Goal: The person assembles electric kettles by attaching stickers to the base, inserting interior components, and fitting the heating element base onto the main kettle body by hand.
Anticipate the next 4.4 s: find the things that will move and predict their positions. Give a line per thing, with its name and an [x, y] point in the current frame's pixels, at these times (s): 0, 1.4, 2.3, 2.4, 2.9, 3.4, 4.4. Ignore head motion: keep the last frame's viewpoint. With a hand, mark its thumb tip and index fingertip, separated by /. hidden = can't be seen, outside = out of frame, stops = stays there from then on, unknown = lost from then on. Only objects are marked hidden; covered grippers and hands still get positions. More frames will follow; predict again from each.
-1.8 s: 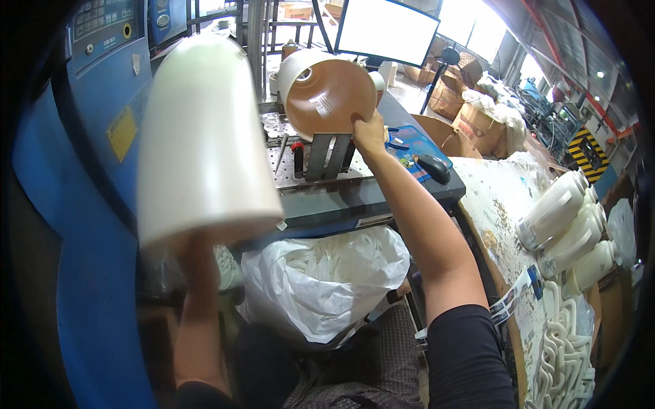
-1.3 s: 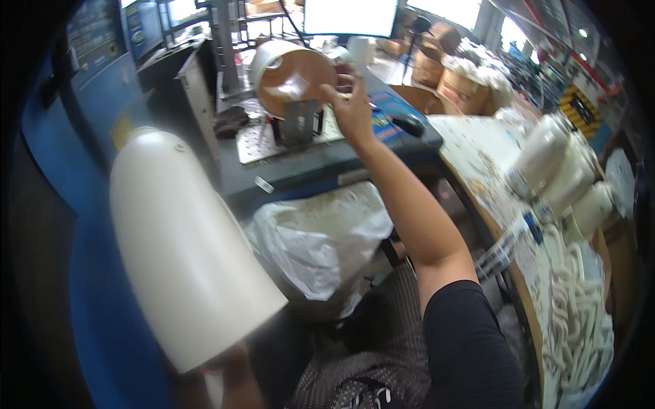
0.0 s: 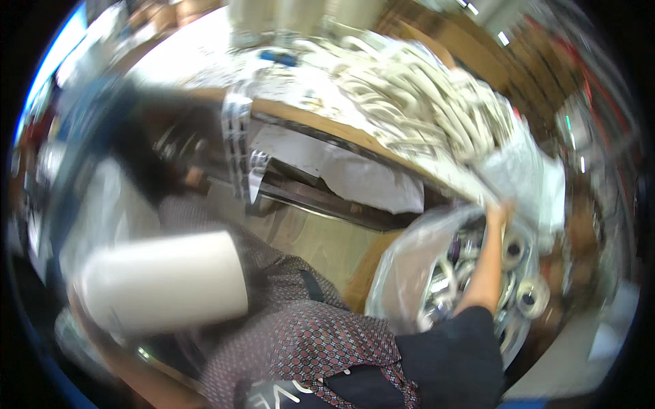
cream kettle body: [162, 284] [107, 288] [123, 263] [126, 260] [164, 286] [120, 248] [136, 330]
round chrome and cream kettle base: hidden [163, 192] [160, 187] [179, 189] hidden hidden hidden
cream U-shaped carry handle: hidden hidden [297, 32] [297, 32] [297, 32] [318, 50] [82, 259]
left hand: [73, 287]/[80, 275] [111, 365]/[104, 341] [94, 352]/[93, 326] [94, 352]/[92, 325] [107, 371]/[81, 334] [118, 283]/[105, 281] [171, 348]/[160, 362]
right hand: [482, 201]/[500, 194] [148, 223]/[151, 181] [164, 206]/[163, 171] [166, 174]/[168, 159] [175, 240]/[179, 244] [317, 61]/[325, 55] [143, 238]/[153, 258]

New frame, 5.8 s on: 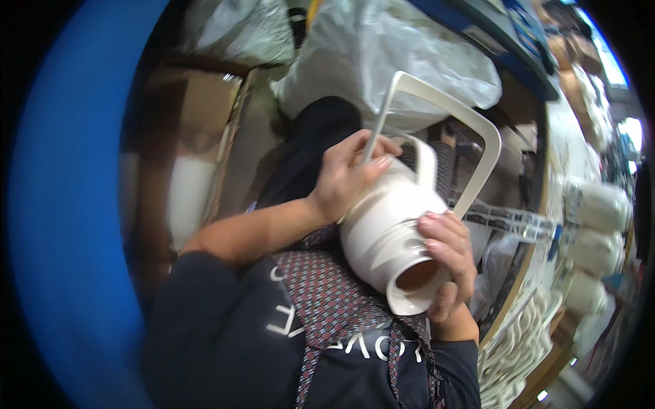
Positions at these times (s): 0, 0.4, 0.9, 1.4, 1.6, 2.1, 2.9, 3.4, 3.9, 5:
cream kettle body: [394, 230] [424, 271] [585, 259] [580, 283] stops
cream kettle body: [189, 199] hidden hidden hidden hidden hidden [190, 204] [247, 58] [404, 124] [385, 130]
round chrome and cream kettle base: hidden hidden [549, 220] [554, 270] [556, 269] [561, 268] stops
cream U-shaped carry handle: [450, 104] [443, 110] [580, 326] hidden hidden hidden hidden hidden hidden hidden
dark label sticker: hidden hidden hidden hidden hidden [542, 224] [485, 207] [429, 56] [326, 202] [366, 218]
left hand: [379, 168]/[381, 159] [362, 164]/[419, 129] [346, 180]/[346, 181] [337, 162]/[338, 161] [334, 164]/[334, 162] [343, 166]/[343, 164] [207, 187]/[200, 170] [282, 145]/[245, 147] [331, 196]/[358, 173] [349, 215]/[335, 217]
right hand: [448, 286]/[430, 235] [420, 232]/[446, 209] [578, 309]/[580, 302] [581, 276]/[579, 287] [569, 243]/[577, 251] [545, 222]/[546, 226] [489, 216]/[490, 208] [421, 126]/[436, 80] [363, 230]/[357, 214] [379, 225]/[384, 223]

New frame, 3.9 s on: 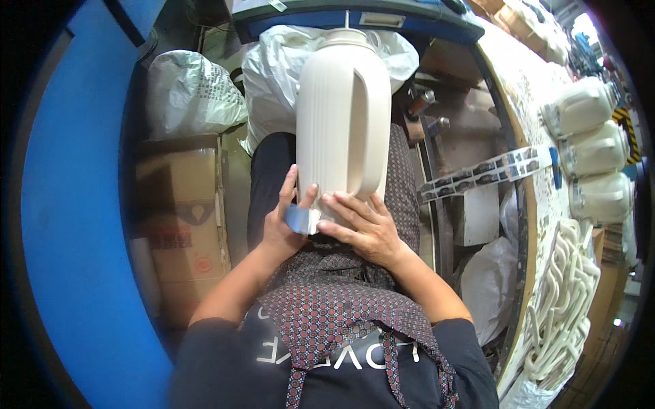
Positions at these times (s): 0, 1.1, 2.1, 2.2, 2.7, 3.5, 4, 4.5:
cream kettle body: [344, 128] [333, 141] [330, 183] [356, 203] [355, 216] [332, 171] [338, 179] [330, 191]
dark label sticker: [300, 219] [339, 221] hidden hidden hidden hidden hidden hidden
small translucent seal ring: hidden hidden hidden hidden hidden [377, 42] [364, 37] [399, 187]
left hand: [309, 214]/[318, 185] [323, 223]/[310, 229] [285, 159]/[315, 36] [321, 192]/[372, 45] [329, 234]/[395, 80] [342, 187]/[319, 172] [340, 203]/[322, 189] [346, 245]/[311, 198]
right hand: [341, 233]/[325, 219] [354, 224]/[358, 220] [377, 157]/[393, 92] [330, 192]/[355, 144] [343, 228]/[369, 205] [381, 39]/[389, 35] [359, 41]/[367, 46] [392, 177]/[409, 174]

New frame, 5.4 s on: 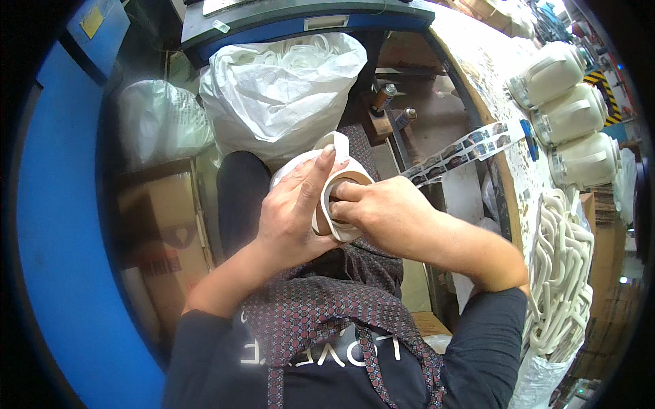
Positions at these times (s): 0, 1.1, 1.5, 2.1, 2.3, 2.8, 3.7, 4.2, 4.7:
cream kettle body: outside outside outside [179, 22] [192, 35] [286, 181] [298, 181] [274, 185] [221, 186]
cream kettle body: [322, 194] outside outside outside outside stops
round chrome and cream kettle base: hidden hidden hidden hidden hidden hidden hidden [488, 269] [384, 191]
left hand: [352, 226]/[322, 140] outside outside [200, 101]/[188, 87] [228, 134]/[211, 110] [150, 143]/[178, 117] [197, 108]/[216, 106] [170, 131]/[191, 116] [127, 202]/[139, 182]
right hand: [353, 226]/[345, 215] [430, 43]/[429, 37] outside outside outside [359, 185]/[354, 163] [467, 378]/[479, 376] [516, 271]/[510, 269] [377, 232]/[393, 196]

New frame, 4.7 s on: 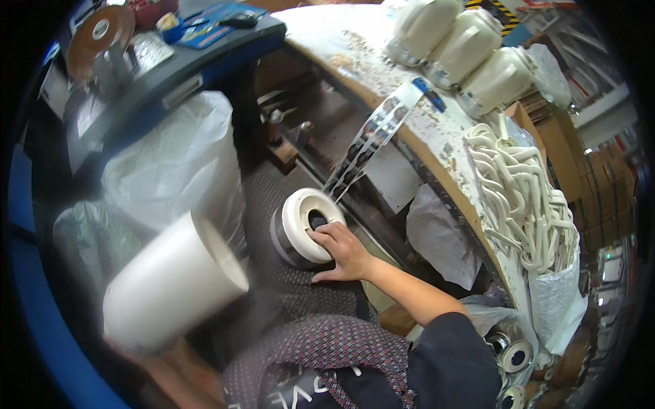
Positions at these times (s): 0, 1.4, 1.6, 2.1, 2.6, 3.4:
cream kettle body: [172, 284] [195, 232] [180, 254] [202, 257] [212, 255] [207, 292]
round chrome and cream kettle base: [307, 227] [299, 198] [282, 207] [288, 188] [300, 181] [278, 273]
left hand: [106, 330]/[107, 308] [87, 282]/[93, 262] [88, 304]/[93, 275] [119, 365]/[93, 312] [100, 334]/[92, 300] [78, 265]/[82, 242]
right hand: [319, 266]/[317, 228] [306, 250]/[312, 177] [278, 252]/[297, 181] [279, 219]/[299, 174] [301, 195]/[297, 186] [257, 231]/[249, 247]

